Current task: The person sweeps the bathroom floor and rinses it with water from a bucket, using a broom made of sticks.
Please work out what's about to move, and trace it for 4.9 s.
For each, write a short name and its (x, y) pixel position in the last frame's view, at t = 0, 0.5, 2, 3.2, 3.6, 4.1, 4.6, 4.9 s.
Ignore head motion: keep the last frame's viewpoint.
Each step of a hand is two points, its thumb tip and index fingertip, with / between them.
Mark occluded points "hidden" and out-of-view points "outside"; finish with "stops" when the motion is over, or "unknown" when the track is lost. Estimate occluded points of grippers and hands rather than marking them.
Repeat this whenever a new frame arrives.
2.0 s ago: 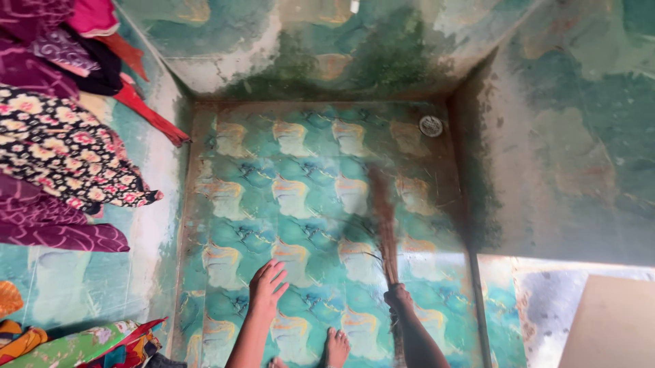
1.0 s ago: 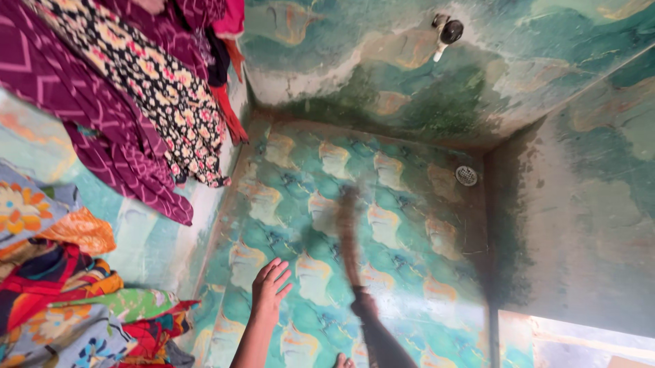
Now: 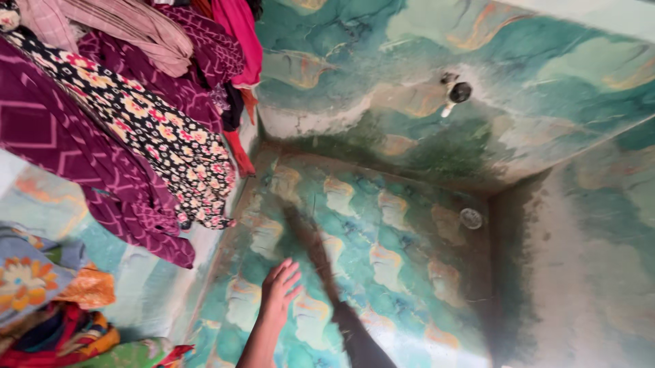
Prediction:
stick broom: (322, 268) (315, 243) (330, 223) (382, 286) (379, 353) (377, 320) outside (371, 333)
left hand: (286, 269)/(289, 261) (300, 236)/(301, 232) (355, 175)/(354, 173) (409, 236)/(410, 237) (408, 250)/(409, 252) (406, 282)/(405, 284) (407, 285)/(405, 285) (402, 292)/(400, 292)
right hand: (360, 309)/(369, 299) (317, 294)/(329, 277) (356, 270)/(362, 258) (354, 332)/(367, 324) outside (347, 332)/(353, 329) outside (341, 357)/(356, 355)

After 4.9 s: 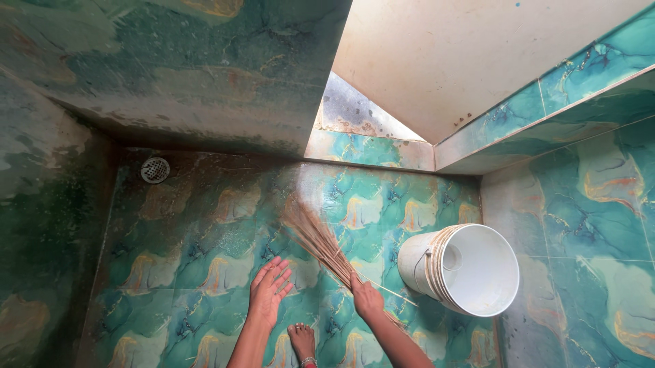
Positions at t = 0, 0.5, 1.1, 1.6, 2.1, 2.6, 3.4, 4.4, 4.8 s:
stick broom: (334, 258) (404, 279) (414, 245) (362, 173) (407, 233) (332, 233) (279, 241) (299, 233) (233, 279)
left hand: (275, 267)/(278, 259) (262, 271)/(266, 262) (252, 272)/(256, 264) (244, 277)/(249, 268) (246, 276)/(250, 267) (249, 280)/(253, 271) (245, 288)/(250, 278) (203, 315)/(208, 303) (205, 323)/(209, 310)
right hand: (363, 290)/(358, 270) (393, 310)/(398, 304) (438, 280)/(436, 269) (384, 186)/(379, 173) (393, 243)/(391, 245) (356, 262)/(349, 242) (313, 283)/(310, 265) (322, 272)/(320, 251) (269, 306)/(262, 290)

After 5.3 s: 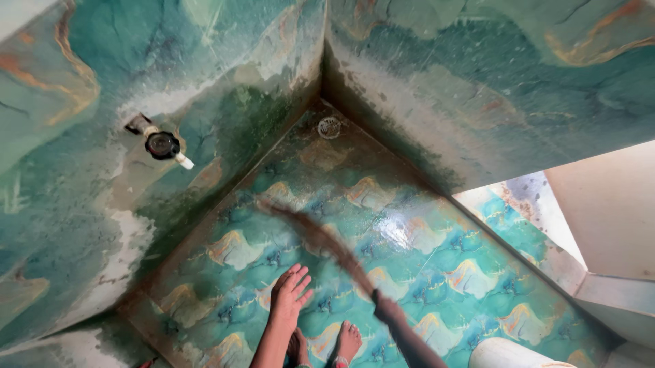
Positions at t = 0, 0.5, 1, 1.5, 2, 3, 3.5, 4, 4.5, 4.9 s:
stick broom: (343, 256) (350, 270) (386, 271) (434, 326) outside outside outside outside outside outside
large white bucket: (512, 357) (512, 357) (512, 357) (512, 357) (512, 357) (512, 357) (512, 357) outside outside (474, 363)
left hand: (294, 274)/(297, 266) (298, 277)/(303, 271) (331, 275)/(335, 269) (370, 282)/(372, 277) (385, 290)/(389, 288) outside outside outside outside outside/(431, 367)
right hand: (376, 302)/(375, 289) (389, 317)/(383, 294) (411, 333)/(410, 313) outside/(431, 367) outside outside outside outside outside outside

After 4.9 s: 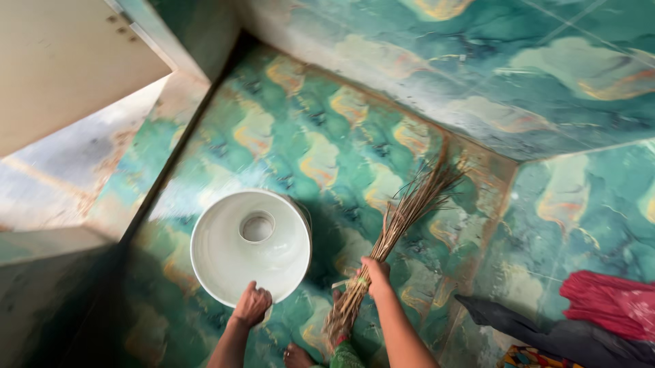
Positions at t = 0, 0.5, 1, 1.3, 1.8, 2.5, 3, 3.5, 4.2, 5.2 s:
stick broom: (391, 235) (377, 196) (354, 191) (354, 196) (354, 199) (364, 206) (402, 255) (437, 278) (432, 271) (419, 266)
large white bucket: (252, 248) (240, 283) stops
white plastic mug: (257, 227) (257, 227) (257, 227) (257, 227) (232, 250) (229, 248) (243, 311) (392, 301) (415, 287) (355, 284)
left hand: (263, 300)/(263, 296) (276, 278)/(258, 261) (273, 269)/(265, 244) (256, 252)/(241, 273) (251, 262)/(266, 265) (247, 257)/(240, 258) (257, 297)/(255, 298) (382, 261)/(374, 247) (349, 233)/(330, 234) (338, 249)/(332, 234)
right hand: (363, 255)/(365, 258) (363, 191)/(359, 195) (335, 185)/(334, 189) (337, 191)/(335, 194) (336, 195)/(335, 198) (345, 202)/(344, 206) (381, 259)/(385, 267) (416, 295)/(416, 298) (415, 296)/(421, 286) (417, 299)/(427, 287)

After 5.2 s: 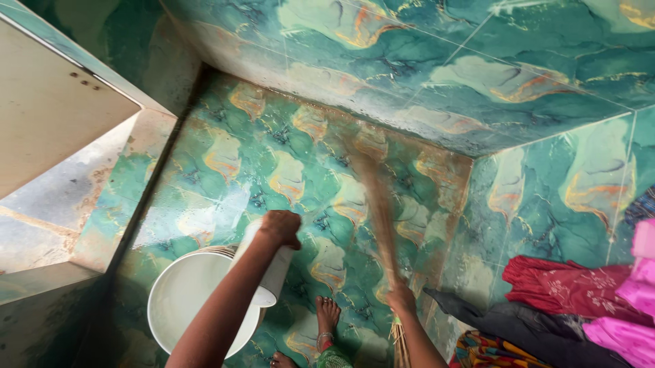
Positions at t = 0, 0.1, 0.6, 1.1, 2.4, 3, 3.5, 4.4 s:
stick broom: (388, 256) (409, 267) (360, 231) (340, 225) (320, 234) (321, 201) (302, 154) (309, 149)
white plastic mug: (264, 266) (249, 270) (223, 280) (227, 291) (221, 273) (211, 260) (216, 252) (204, 259)
left hand: (297, 247)/(290, 232) (278, 248)/(272, 233) (245, 242)/(229, 246) (233, 260)/(217, 269) (228, 245)/(214, 255) (209, 233)/(200, 242) (216, 229)/(206, 243) (197, 239)/(195, 257)
right hand: (389, 289)/(398, 275) (394, 296)/(404, 287) (383, 272)/(384, 271) (362, 258)/(364, 244) (356, 263)/(353, 248) (352, 209)/(354, 209) (333, 154)/(338, 153) (358, 160)/(350, 145)

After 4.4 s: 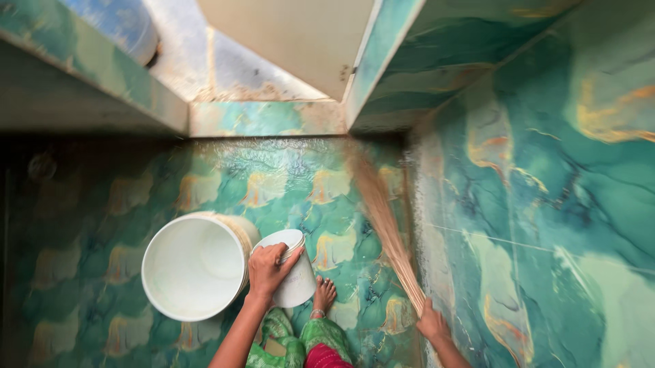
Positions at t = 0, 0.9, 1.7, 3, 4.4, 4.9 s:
stick broom: (399, 261) (325, 219) (299, 298) (235, 315) (177, 286) (191, 293)
white plastic mug: (287, 269) (213, 300) outside outside outside outside
left hand: (299, 250)/(282, 257) (210, 281)/(204, 296) outside outside outside outside
right hand: (421, 317)/(426, 299) (356, 247)/(354, 231) (336, 282)/(320, 278) (239, 279)/(227, 279) (204, 276)/(205, 270) (208, 275)/(208, 267)

